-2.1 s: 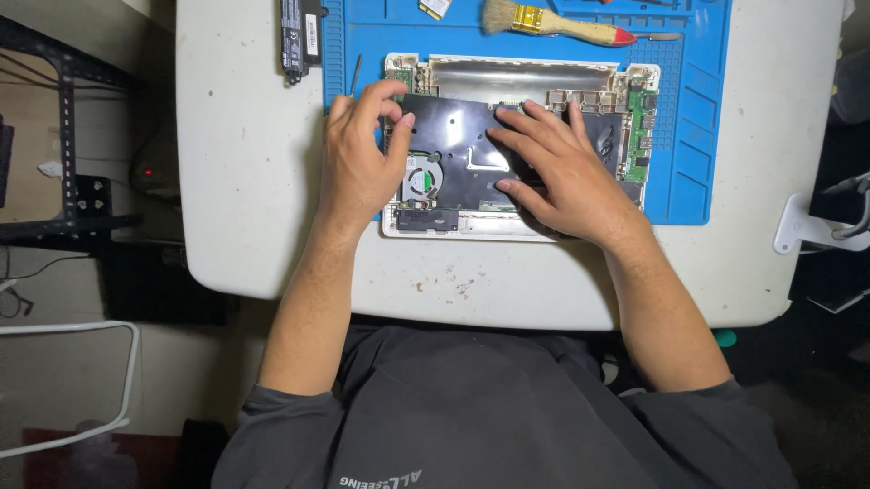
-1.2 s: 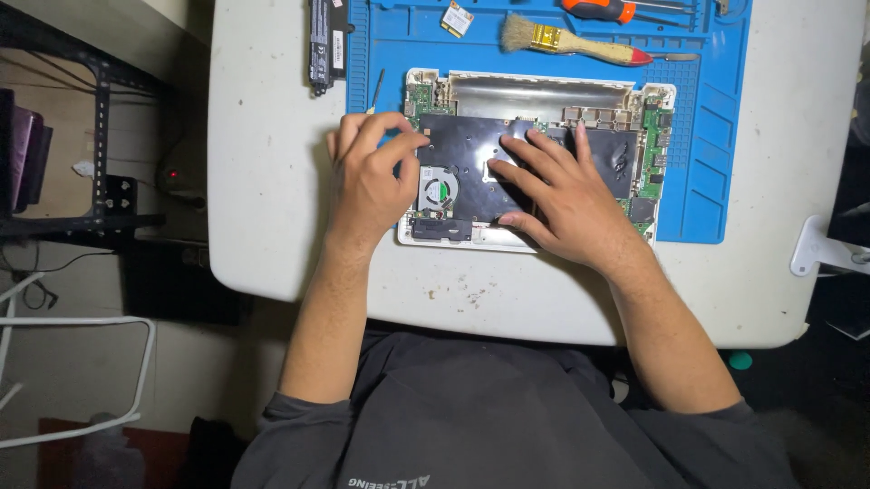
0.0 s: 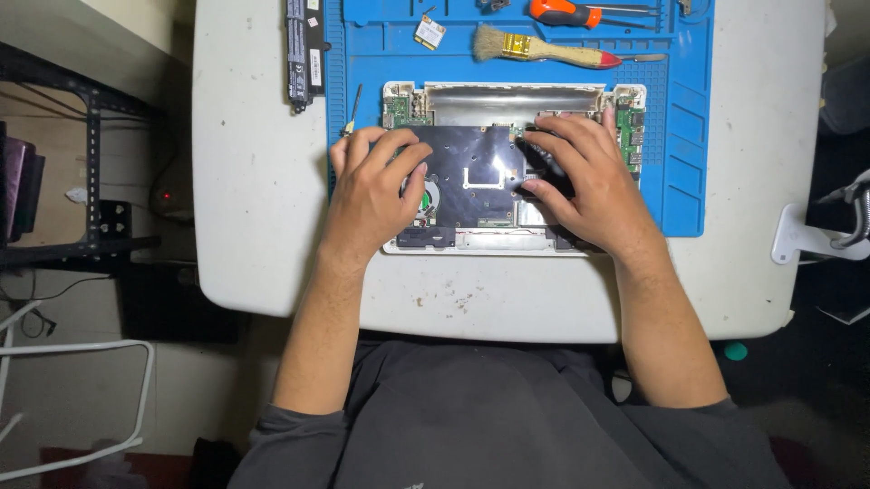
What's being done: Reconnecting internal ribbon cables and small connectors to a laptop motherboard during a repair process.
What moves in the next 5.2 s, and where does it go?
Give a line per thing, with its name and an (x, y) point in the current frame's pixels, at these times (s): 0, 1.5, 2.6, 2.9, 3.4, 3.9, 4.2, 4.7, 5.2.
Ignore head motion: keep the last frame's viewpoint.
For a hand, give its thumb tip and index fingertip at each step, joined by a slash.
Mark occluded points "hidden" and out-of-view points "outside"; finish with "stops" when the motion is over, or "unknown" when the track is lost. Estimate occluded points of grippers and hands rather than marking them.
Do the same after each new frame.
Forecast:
left hand: (421, 164)/(427, 154) (445, 178)/(439, 159) (446, 181)/(436, 163) (444, 179)/(436, 164) (444, 182)/(434, 166) (447, 182)/(439, 163) (463, 180)/(454, 144) outside outside
right hand: (519, 184)/(523, 137) (494, 207)/(502, 163) (494, 203)/(501, 162) (493, 205)/(501, 163) (493, 205)/(501, 161) (495, 204)/(501, 164) (505, 205)/(516, 142) outside outside

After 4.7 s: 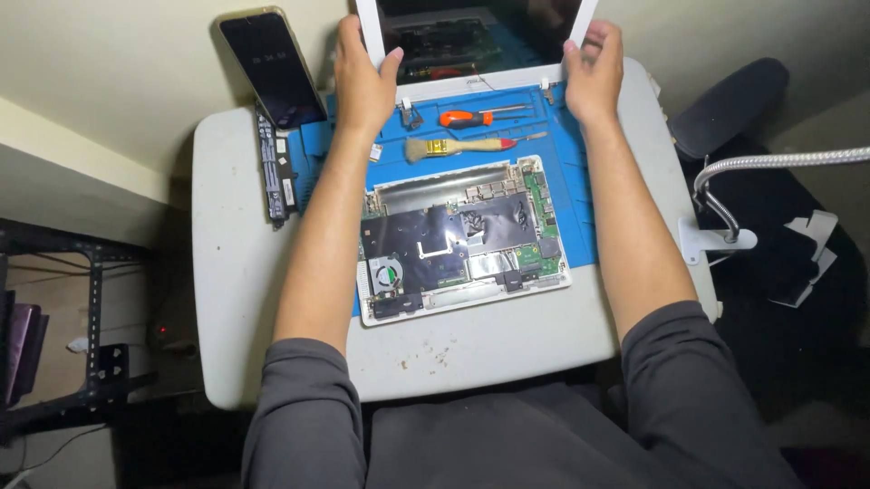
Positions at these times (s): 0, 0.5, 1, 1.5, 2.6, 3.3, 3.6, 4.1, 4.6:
white laptop screen assembly: (478, 38) (475, 43) (465, 40) (430, 98) (429, 123) (427, 121) stops
thin black precision screwdriver with magnet: (316, 238) (316, 238) (316, 238) (316, 238) (316, 238) (316, 238) (316, 238) (312, 266) (308, 270)
left hand: (395, 51)/(364, 23) (385, 49)/(367, 40) (358, 28)/(343, 23) (326, 130)/(318, 106) (338, 151)/(332, 137) (342, 153)/(325, 139) (333, 163)/(311, 135) (306, 274)/(305, 280) (310, 277)/(305, 278)
right hand: (572, 43)/(587, 26) (570, 48)/(586, 34) (583, 24)/outside (548, 113)/(560, 92) (537, 130)/(549, 116) (503, 87)/(584, 33) unknown

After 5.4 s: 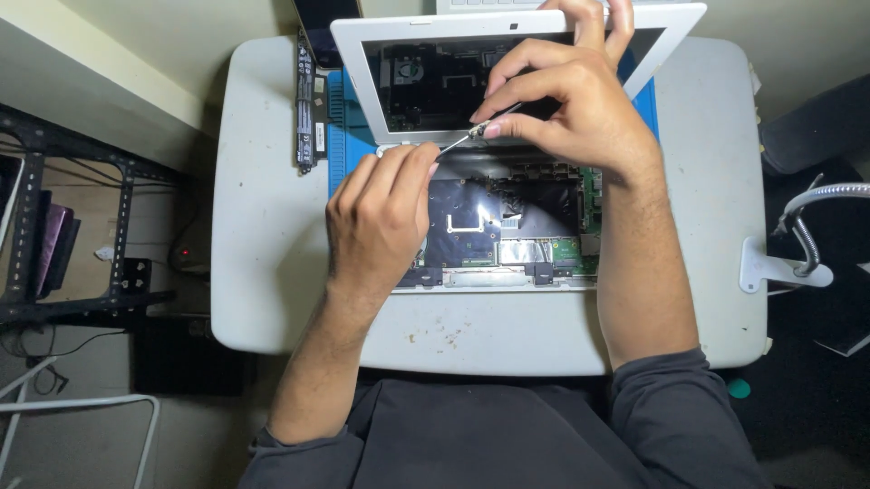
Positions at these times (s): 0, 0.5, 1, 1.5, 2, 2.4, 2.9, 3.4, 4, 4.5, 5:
thin black precision screwdriver with magnet: (438, 155) (428, 146) (431, 146) (430, 147) (434, 150) (434, 150) (434, 147) (413, 151) (384, 181) (389, 189) (392, 182)
left hand: (424, 154)/(432, 156) (395, 139)/(428, 155) (406, 141)/(433, 152) (424, 148)/(426, 143) (432, 151)/(432, 145) (432, 150)/(432, 146) (437, 151)/(433, 142) (415, 154)/(415, 147) (385, 182)/(384, 172) (395, 186)/(396, 182) (399, 180)/(399, 172)
right hand: (477, 128)/(479, 117) (473, 121)/(470, 110) (474, 111)/(484, 113) (474, 116)/(481, 102) (470, 120)/(488, 105) (466, 108)/(487, 102) (461, 108)/(488, 98) (476, 89)/(497, 95) (475, 102)/(503, 68) (479, 101)/(510, 63) (484, 99)/(512, 69)

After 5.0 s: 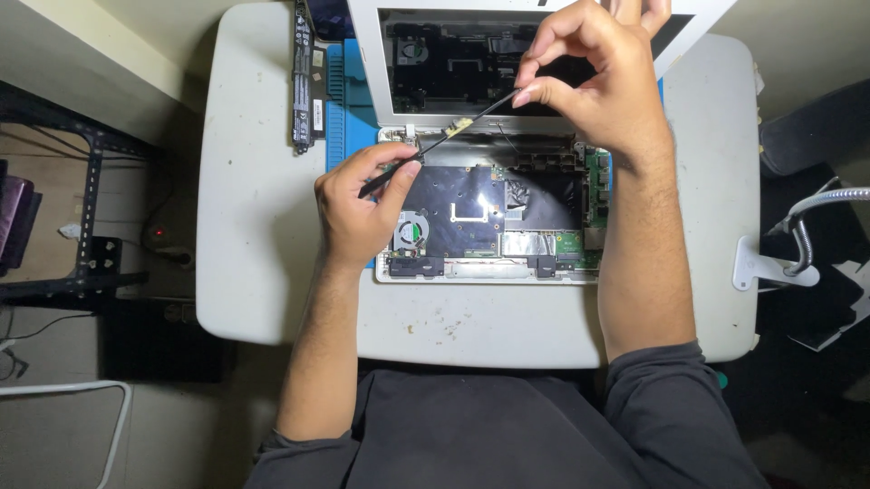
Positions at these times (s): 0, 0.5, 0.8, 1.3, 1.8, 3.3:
thin black precision screwdriver with magnet: (404, 164) (404, 165) (408, 163) (398, 162) (396, 165) (361, 140)
left hand: (411, 163)/(411, 154) (409, 168)/(414, 157) (413, 164)/(416, 154) (403, 162)/(408, 153) (401, 165)/(406, 157) (369, 130)/(349, 134)
right hand: (507, 81)/(539, 50) (495, 118)/(504, 87) (495, 116)/(509, 101) (508, 112)/(528, 82) (506, 106)/(529, 84) (504, 99)/(521, 97)

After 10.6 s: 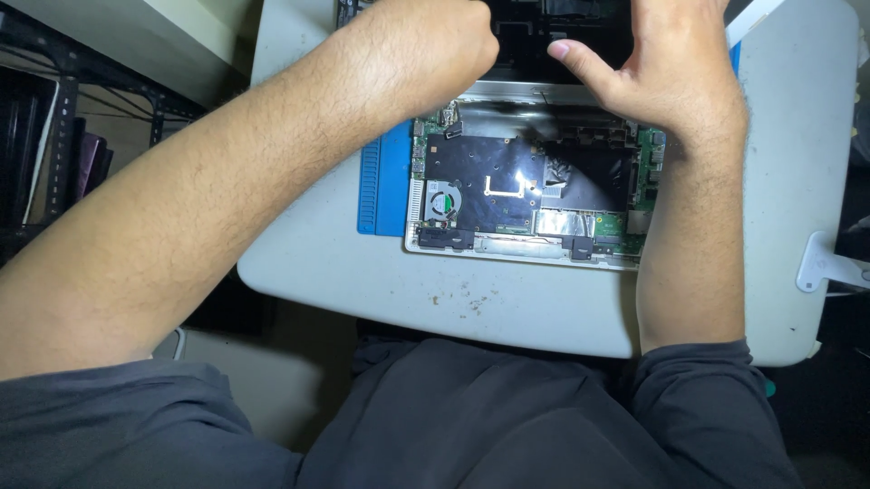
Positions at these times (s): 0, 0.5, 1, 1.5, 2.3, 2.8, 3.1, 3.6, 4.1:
white laptop screen assembly: hidden hidden (575, 15) (546, 16) stops
thin black precision screwdriver with magnet: hidden hidden (418, 86) (441, 193) (454, 202) (452, 202) (453, 210) (458, 210) (464, 215)
left hand: (428, 53)/(421, 67) (445, 64)/(426, 86) (424, 96)/(383, 96) (447, 199)/(432, 194) (457, 202)/(442, 206) (458, 202)/(443, 201) (457, 206)/(449, 215) (465, 206)/(456, 219) (467, 208)/(461, 227)

